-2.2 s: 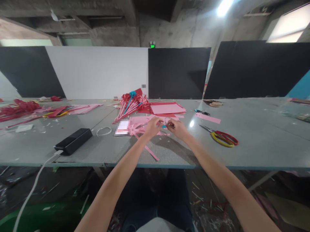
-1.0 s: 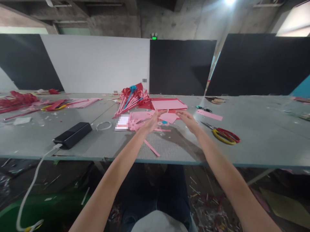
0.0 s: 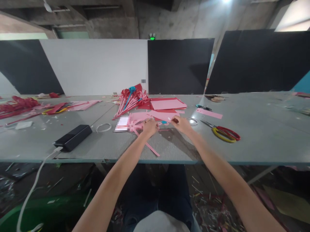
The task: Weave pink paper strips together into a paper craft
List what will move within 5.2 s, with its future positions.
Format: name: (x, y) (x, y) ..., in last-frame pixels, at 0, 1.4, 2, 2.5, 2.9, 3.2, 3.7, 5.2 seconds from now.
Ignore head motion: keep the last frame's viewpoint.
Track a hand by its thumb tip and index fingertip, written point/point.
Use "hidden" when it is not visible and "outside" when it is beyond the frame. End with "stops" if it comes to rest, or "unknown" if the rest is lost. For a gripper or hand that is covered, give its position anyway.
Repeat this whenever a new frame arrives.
left hand: (157, 127)/(158, 127) (162, 123)/(165, 121) (163, 124)/(165, 120) (164, 124)/(166, 119) (164, 123)/(163, 115) (163, 122)/(164, 118) (162, 123)/(163, 124) (164, 123)/(165, 125)
right hand: (171, 121)/(171, 122) (168, 125)/(166, 127) (168, 125)/(166, 127) (167, 124)/(166, 126) stops

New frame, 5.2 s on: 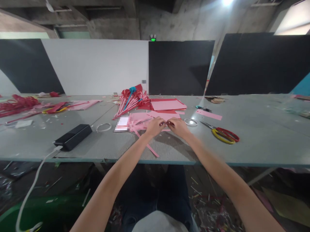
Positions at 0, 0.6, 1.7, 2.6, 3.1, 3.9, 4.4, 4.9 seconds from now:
right hand: (170, 124)/(166, 124) (170, 124)/(166, 124) (169, 123)/(166, 125) (168, 124)/(164, 124) (168, 122)/(166, 123) (167, 122)/(168, 118) (169, 121)/(169, 117) (168, 124)/(166, 120)

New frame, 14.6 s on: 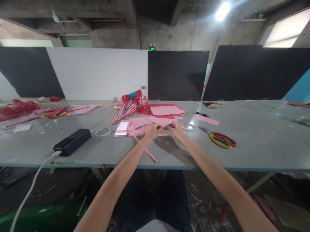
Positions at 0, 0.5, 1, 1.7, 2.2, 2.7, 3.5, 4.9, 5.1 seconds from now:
right hand: (166, 127)/(167, 128) (166, 126)/(169, 129) (167, 124)/(168, 126) (167, 126)/(168, 127) (174, 127)/(172, 126) (167, 129)/(165, 124) (168, 129)/(166, 123) (169, 126)/(167, 118) (168, 127)/(167, 120)

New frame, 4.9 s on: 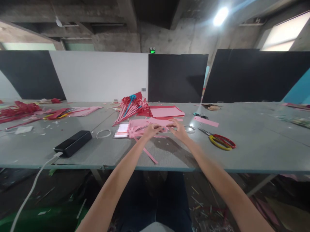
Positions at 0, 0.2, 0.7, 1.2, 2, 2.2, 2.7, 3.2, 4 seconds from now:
thin white tape roll: (188, 130) (188, 130) (188, 130) (188, 130) (173, 125) (167, 127) (165, 131) (166, 130) hidden
woven pink paper strip craft: (165, 129) (165, 129) (164, 129) (162, 128) (163, 126) (162, 127) (166, 136) (166, 135) (164, 129)
left hand: (164, 128)/(164, 130) (164, 128)/(164, 130) (163, 128)/(164, 130) (162, 127)/(162, 130) (163, 130)/(163, 123) (164, 131)/(165, 123) (165, 134)/(169, 131) (167, 134)/(169, 128) (166, 128)/(162, 128)
right hand: (169, 128)/(168, 120) (168, 128)/(167, 121) (169, 129)/(166, 123) (168, 130)/(162, 125) (172, 128)/(170, 127) (168, 130)/(165, 130) (168, 130)/(164, 130) (169, 128)/(168, 127) (167, 131)/(167, 132)

